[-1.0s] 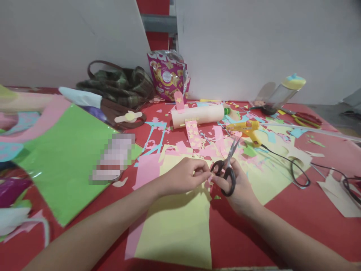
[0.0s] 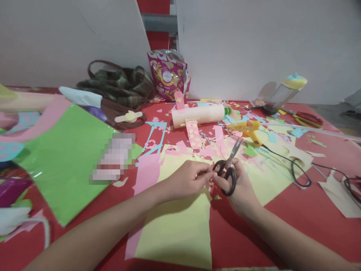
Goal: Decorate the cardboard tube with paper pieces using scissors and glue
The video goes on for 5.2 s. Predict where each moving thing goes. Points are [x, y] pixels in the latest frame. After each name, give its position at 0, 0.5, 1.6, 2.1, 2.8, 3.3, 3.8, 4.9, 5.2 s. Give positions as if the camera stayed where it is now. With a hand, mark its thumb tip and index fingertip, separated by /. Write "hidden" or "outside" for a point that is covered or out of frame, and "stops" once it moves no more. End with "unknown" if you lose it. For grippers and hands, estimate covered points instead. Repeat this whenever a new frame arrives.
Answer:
black-handled scissors: [228, 164] [229, 164] [234, 162] [235, 162] [211, 176] stops
small pink paper piece: [213, 174] [214, 173] [216, 173] [216, 174] [201, 155] [204, 158] [205, 159] stops
left hand: [213, 174]/[210, 185] [212, 176]/[210, 186] [216, 172]/[215, 184] [216, 172]/[215, 185] [202, 155]/[197, 167] [204, 159]/[200, 170] [204, 159]/[201, 170] [207, 159]/[205, 170] [207, 159]/[205, 170]
right hand: [214, 175]/[226, 170] [215, 175]/[226, 170] [218, 173]/[231, 168] [218, 173]/[230, 168] [217, 193]/[212, 186] [218, 194]/[212, 186] [220, 193]/[212, 186] [223, 191]/[212, 186] [223, 191]/[212, 186]

